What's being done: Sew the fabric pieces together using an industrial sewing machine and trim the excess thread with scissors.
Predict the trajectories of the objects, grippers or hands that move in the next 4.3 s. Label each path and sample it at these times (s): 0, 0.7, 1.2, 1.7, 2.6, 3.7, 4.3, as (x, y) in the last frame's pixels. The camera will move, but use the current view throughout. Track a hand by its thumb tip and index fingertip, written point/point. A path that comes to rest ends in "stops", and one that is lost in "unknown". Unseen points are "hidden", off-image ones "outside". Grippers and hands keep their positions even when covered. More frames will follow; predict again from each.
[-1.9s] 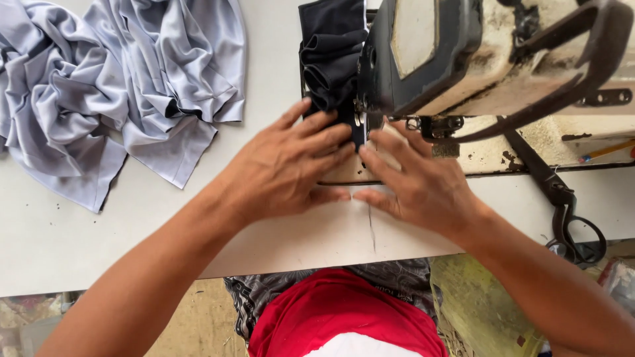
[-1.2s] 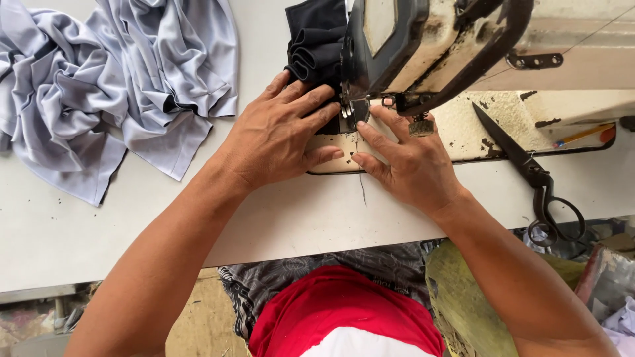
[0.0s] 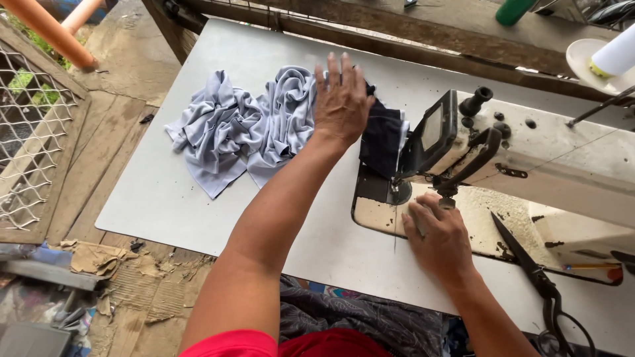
black fabric strip with pale lavender edge: (381, 134) (361, 118) (338, 146) (362, 182) (359, 170) (368, 180) (366, 184)
large black tailor's scissors: (542, 283) (542, 283) (545, 288) (545, 298) (430, 347) outside (446, 346)
left hand: (374, 113)/(361, 83) (390, 210)/(377, 165) (335, 283)/(324, 241) (376, 335)/(395, 303) (373, 296)/(379, 269) (401, 310)/(399, 276) (398, 296)/(385, 236)

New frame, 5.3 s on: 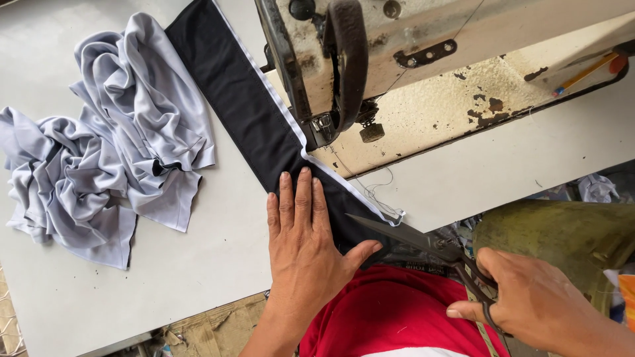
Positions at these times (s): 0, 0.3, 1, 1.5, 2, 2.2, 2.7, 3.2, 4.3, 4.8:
black fabric strip with pale lavender edge: (276, 144) (279, 145) (279, 148) (280, 150) (287, 161) (288, 167) (283, 164) (287, 165) (306, 184) (310, 186)
large black tailor's scissors: (446, 250) (453, 262) (431, 248) (438, 252) (464, 270) (459, 267) (436, 251) (441, 255) (448, 257) (433, 245)
right hand: (449, 310)/(496, 289) (453, 317)/(503, 302) (423, 305)/(475, 292) (434, 303)/(481, 288) (466, 326)/(506, 311) (470, 326)/(499, 315) (440, 307)/(486, 292) (447, 310)/(484, 299) (455, 311)/(496, 296) (436, 305)/(480, 286)

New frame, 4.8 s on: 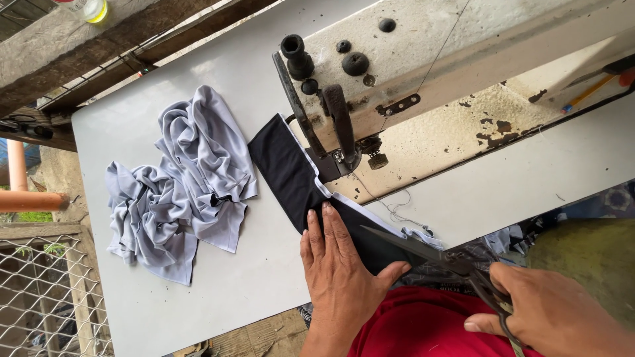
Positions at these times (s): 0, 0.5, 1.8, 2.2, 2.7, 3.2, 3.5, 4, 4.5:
black fabric strip with pale lavender edge: (332, 210) (346, 212) (348, 223) (353, 229) (361, 234) (358, 236) (358, 236) (357, 241) (359, 245)
large black tailor's scissors: (456, 264) (481, 279) (450, 266) (452, 264) (483, 281) (461, 265) (470, 268) (450, 259) (435, 256)
left hand: (408, 265)/(329, 207) (392, 244)/(323, 184) (410, 260)/(327, 204) (412, 262)/(329, 205) (391, 245)/(328, 194) (394, 249)/(322, 200) (397, 249)/(322, 200) (401, 256)/(320, 205) (405, 260)/(321, 209)
right hand: (465, 324)/(509, 304) (501, 342)/(532, 327) (452, 328)/(500, 308) (463, 320)/(506, 307) (496, 342)/(537, 323) (471, 324)/(519, 307) (488, 331)/(521, 316) (456, 318)/(501, 302) (439, 319)/(489, 296)

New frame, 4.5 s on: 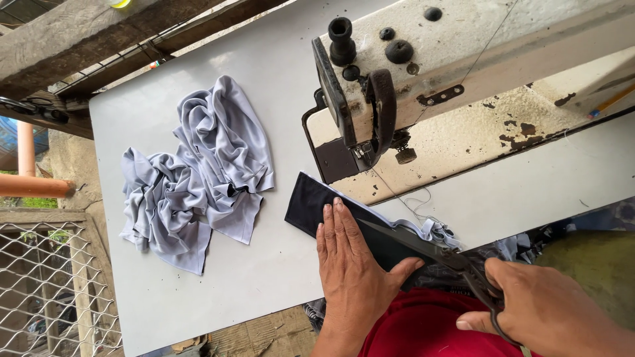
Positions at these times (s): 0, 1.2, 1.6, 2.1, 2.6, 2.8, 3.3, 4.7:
black fabric strip with pale lavender edge: (377, 243) (375, 246) (374, 246) (376, 247) (378, 250) (380, 254) (382, 257) (375, 256)
large black tailor's scissors: (451, 259) (456, 265) (454, 265) (449, 261) (438, 259) (431, 258) (429, 258) (424, 271)
left hand: (423, 260)/(341, 205) (400, 247)/(344, 206) (404, 251)/(337, 208) (408, 255)/(331, 212) (414, 261)/(334, 217) (417, 264)/(337, 220) (416, 266)/(351, 224) (388, 288)/(382, 254)
right hand: (454, 322)/(507, 302) (464, 323)/(512, 308) (459, 325)/(508, 307) (460, 317)/(503, 303) (449, 315)/(488, 302) (437, 320)/(480, 302) (437, 314)/(477, 301) (423, 325)/(473, 312)

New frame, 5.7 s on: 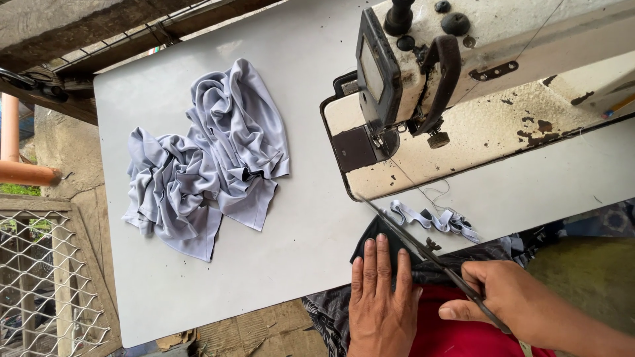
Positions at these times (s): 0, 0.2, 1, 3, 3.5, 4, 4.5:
black fabric strip with pale lavender edge: (392, 248) (373, 244) (330, 245) hidden hidden hidden hidden
large black tailor's scissors: (437, 263) (448, 263) (541, 132) (554, 98) stops
lavender fabric strip with black reverse side: hidden hidden hidden hidden (277, 105) (217, 128) (330, 200)
left hand: (421, 286)/(405, 250) (426, 289)/(393, 255) (331, 213)/(312, 189) (436, 289)/(437, 282) (287, 165)/(289, 169) (181, 131)/(191, 142) (381, 238)/(386, 243)
right hand: (437, 309)/(486, 296) (458, 307)/(485, 317) (529, 181)/(569, 184) outside (418, 241)/(414, 224) (555, 162)/(563, 151) (381, 249)/(384, 242)

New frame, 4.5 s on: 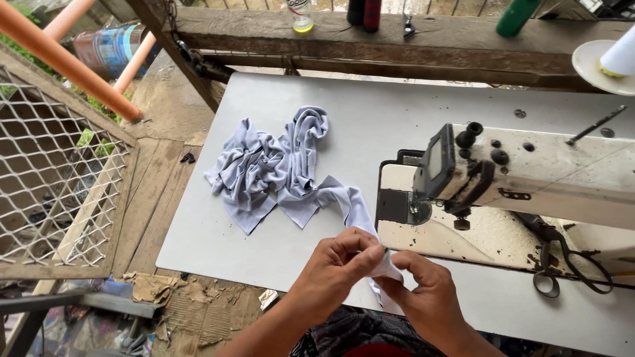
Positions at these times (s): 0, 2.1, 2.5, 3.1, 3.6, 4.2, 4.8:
lavender fabric strip with black reverse side: (359, 223) (375, 279) (369, 271) (355, 281) (365, 329) (428, 336) (325, 337)
left hand: (385, 259)/(385, 266) (365, 317)/(376, 283) (379, 334)/(390, 333) (367, 300)/(380, 293) (367, 349)/(331, 336) unknown
right hand: (377, 277)/(381, 273) (355, 342)/outside (385, 320)/(389, 314) (392, 320)/(392, 293) (429, 338)/(425, 319) (574, 197)/(577, 158) (338, 285)/(329, 255)

